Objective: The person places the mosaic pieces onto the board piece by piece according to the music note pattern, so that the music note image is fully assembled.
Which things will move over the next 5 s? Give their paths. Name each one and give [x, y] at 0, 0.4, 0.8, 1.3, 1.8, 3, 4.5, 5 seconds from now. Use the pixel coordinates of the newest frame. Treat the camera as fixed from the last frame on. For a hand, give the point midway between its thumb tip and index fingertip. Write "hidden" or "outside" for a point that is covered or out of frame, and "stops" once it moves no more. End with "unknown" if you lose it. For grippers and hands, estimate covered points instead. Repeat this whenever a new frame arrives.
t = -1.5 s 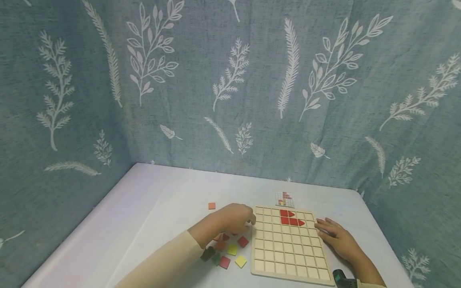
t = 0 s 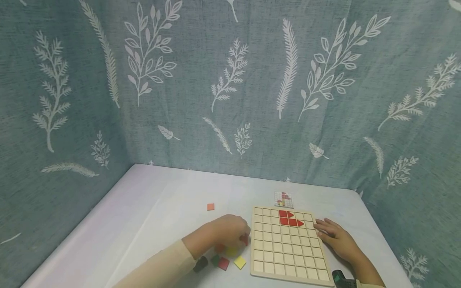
red square tile: [244, 238] [247, 233] [260, 228] [274, 227] [286, 228] stops
left hand: [238, 242] [241, 236] [255, 231] [269, 229] [278, 229] [277, 230] [246, 228] [231, 233]

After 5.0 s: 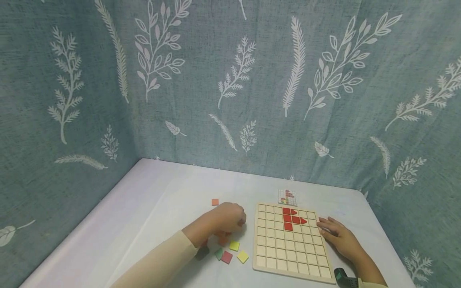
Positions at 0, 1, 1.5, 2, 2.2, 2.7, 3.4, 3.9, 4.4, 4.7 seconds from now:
red square tile: [237, 226] [238, 223] [245, 220] [260, 221] [265, 220] [280, 219] [295, 222] [299, 224] stops
left hand: [235, 228] [233, 230] [240, 225] [255, 225] [259, 224] [274, 223] [289, 226] stops

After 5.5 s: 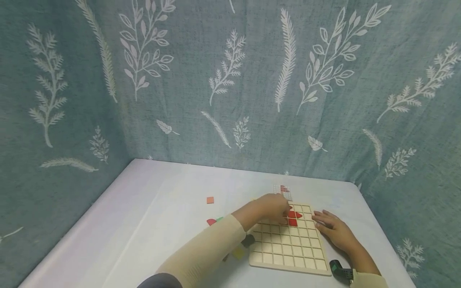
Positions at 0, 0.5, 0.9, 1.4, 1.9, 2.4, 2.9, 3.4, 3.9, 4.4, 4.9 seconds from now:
red square tile: [223, 255] [223, 255] [223, 255] [223, 255] [223, 255] [223, 255] [223, 254] [223, 254] [235, 245] [252, 232] [270, 228]
left hand: [278, 220] [261, 220] [247, 220] [236, 229] [228, 236] [221, 249] [218, 257] [218, 258] [227, 248] [245, 235] [262, 228]

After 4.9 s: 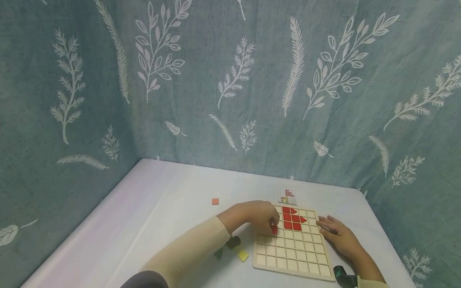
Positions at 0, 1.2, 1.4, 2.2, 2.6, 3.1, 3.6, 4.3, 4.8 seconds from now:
red square tile: [274, 230] [302, 224] [305, 224] [307, 228] [307, 228] hidden hidden [306, 228] [306, 228]
left hand: [266, 230] [292, 223] [297, 224] [296, 227] [298, 226] [302, 226] [300, 228] [277, 224] [261, 220]

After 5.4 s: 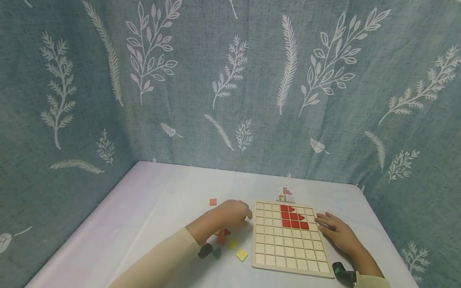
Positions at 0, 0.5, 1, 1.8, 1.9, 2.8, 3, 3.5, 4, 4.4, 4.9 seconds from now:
red triangle tile: [226, 232] [226, 231] [226, 230] [225, 230] [226, 229] [264, 221] [271, 218] [293, 217] [310, 220] [315, 221] [315, 222]
left hand: [242, 221] [228, 229] [222, 235] [219, 236] [221, 234] [259, 224] [267, 222] [287, 220] [305, 224] [309, 224] [308, 226]

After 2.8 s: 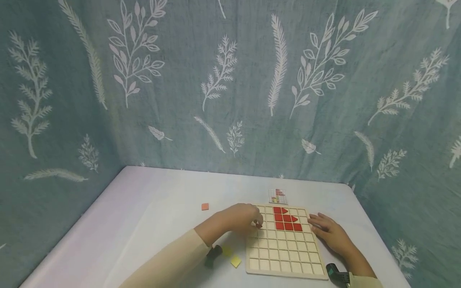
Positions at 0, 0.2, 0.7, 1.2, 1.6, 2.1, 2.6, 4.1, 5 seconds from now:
red triangle tile: [257, 224] [264, 221] [286, 219] [303, 222] [308, 222] [308, 223] [307, 225] stops
left hand: [252, 228] [260, 225] [280, 223] [298, 226] [302, 226] [301, 228] [298, 228] [275, 219] [252, 218]

